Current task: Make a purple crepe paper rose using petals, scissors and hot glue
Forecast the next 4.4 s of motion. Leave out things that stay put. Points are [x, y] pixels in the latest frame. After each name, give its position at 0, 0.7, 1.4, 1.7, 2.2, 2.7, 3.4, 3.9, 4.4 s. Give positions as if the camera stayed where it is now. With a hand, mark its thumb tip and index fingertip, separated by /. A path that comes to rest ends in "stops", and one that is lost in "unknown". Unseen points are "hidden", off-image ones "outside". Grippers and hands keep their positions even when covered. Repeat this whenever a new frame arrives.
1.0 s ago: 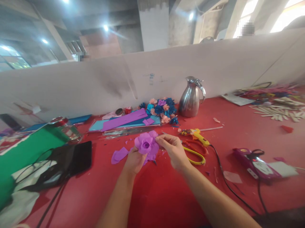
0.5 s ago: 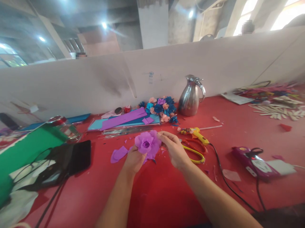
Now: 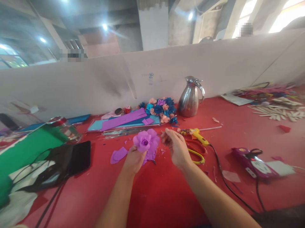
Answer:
purple crepe paper rose: [146, 141] [145, 130] [144, 130] [143, 130] [141, 128] [140, 129] stops
yellow hot glue gun: [197, 134] [197, 134] [197, 134] [197, 134] [195, 132] [194, 134] [164, 135] [155, 142] [156, 142]
left hand: [151, 145]/[148, 146] [148, 141]/[145, 140] [147, 140]/[145, 139] [146, 139]/[145, 139] [142, 138]/[140, 138] [140, 137]/[140, 140] [140, 140]/[140, 144] [142, 141]/[143, 144] [142, 141]/[144, 144]
right hand: [166, 129]/[162, 138] [159, 134]/[157, 142] [153, 141]/[152, 142] [152, 143]/[151, 142] [197, 136]/[199, 135] [196, 139]/[195, 139] [159, 140]/[158, 138] [156, 145]/[158, 147] [156, 145]/[159, 145]

